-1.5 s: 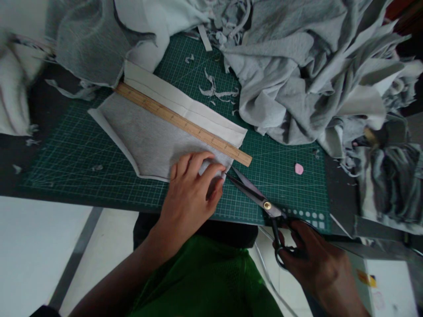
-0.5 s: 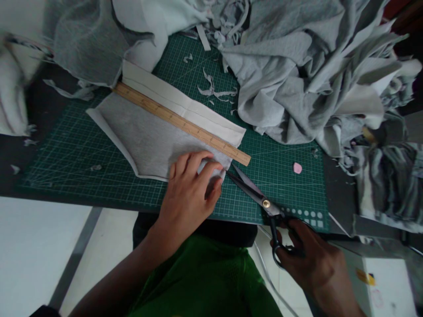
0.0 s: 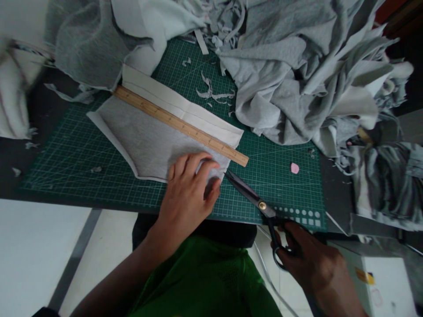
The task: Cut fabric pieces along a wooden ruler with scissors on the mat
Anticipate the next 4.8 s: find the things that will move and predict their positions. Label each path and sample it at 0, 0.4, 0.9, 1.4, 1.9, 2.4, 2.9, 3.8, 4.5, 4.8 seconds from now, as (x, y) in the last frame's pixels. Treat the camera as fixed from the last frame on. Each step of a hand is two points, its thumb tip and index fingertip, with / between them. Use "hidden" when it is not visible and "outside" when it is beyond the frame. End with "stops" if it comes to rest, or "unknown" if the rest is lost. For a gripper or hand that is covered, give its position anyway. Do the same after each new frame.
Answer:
black-handled tailor's scissors: (264, 208) (265, 208) (265, 209) (265, 209) (263, 207) (262, 208) (262, 208) (261, 208) (263, 192) (261, 187)
left hand: (215, 178)/(218, 169) (215, 178)/(218, 169) (215, 178)/(220, 171) (215, 178)/(221, 173) (215, 178)/(221, 173) (215, 179)/(220, 172) (215, 178)/(220, 172) (215, 178)/(216, 172) (213, 180)/(215, 155) (212, 177)/(214, 153)
right hand: (279, 233)/(277, 228) (284, 240)/(275, 229) (283, 237)/(277, 231) (286, 240)/(279, 233) (281, 234)/(276, 231) (280, 235)/(274, 232) (280, 236)/(274, 231) (279, 238)/(272, 230) (295, 220)/(282, 214) (292, 213)/(277, 205)

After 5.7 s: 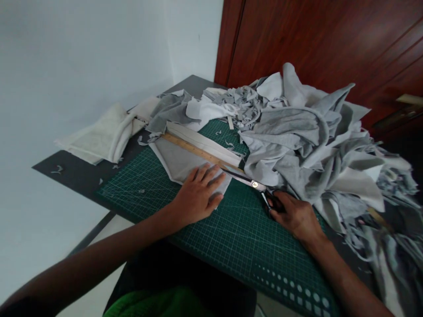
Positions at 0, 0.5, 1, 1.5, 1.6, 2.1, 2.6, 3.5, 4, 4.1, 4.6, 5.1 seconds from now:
black-handled tailor's scissors: (256, 185) (263, 188) (261, 188) (265, 198) (265, 199) (266, 201) (266, 200) (264, 201) (266, 201) stops
right hand: (273, 204)/(268, 199) (278, 208)/(271, 200) (280, 207)/(273, 201) (292, 214)/(284, 211) (293, 214)/(285, 212) (295, 216)/(284, 210) (294, 215)/(284, 212) (292, 215)/(281, 212) (293, 216)/(281, 212) (294, 214)/(282, 211) stops

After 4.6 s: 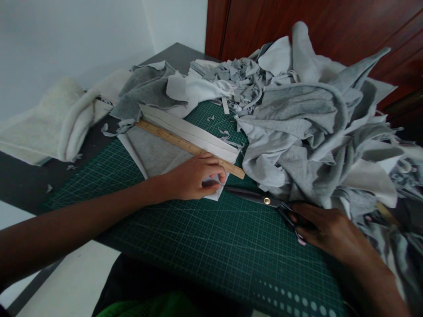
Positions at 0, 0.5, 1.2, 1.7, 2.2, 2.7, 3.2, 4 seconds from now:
right hand: (302, 219)/(287, 214) (304, 218)/(288, 214) (302, 224)/(286, 215) (301, 224)/(286, 217) (299, 225)/(285, 217) (302, 225)/(285, 216) (300, 227)/(284, 216) (301, 230)/(285, 220)

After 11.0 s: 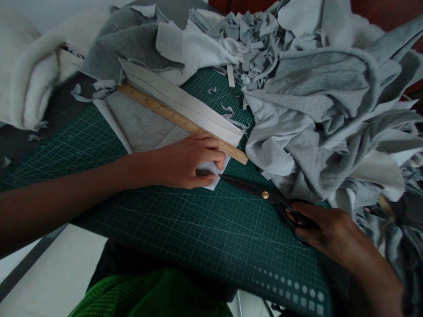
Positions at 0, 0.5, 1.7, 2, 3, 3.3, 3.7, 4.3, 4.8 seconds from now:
right hand: (301, 220)/(283, 211) (303, 221)/(288, 220) (303, 221)/(286, 213) (305, 219)/(287, 213) (304, 219)/(288, 212) (302, 217)/(287, 209) (302, 218)/(286, 210) (301, 218)/(285, 209) (302, 215)/(289, 210)

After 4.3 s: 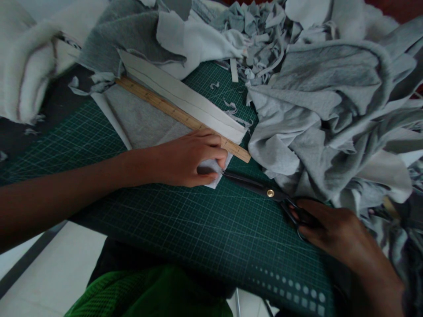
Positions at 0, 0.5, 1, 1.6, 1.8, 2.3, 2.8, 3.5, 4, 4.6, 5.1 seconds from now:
right hand: (304, 218)/(288, 209) (305, 216)/(292, 210) (303, 216)/(290, 208) (302, 216)/(290, 210) (303, 215)/(290, 210) (308, 218)/(292, 213) (305, 221)/(289, 212) (303, 223)/(289, 217) (303, 224)/(290, 222) (303, 221)/(288, 212) (306, 220)/(290, 213)

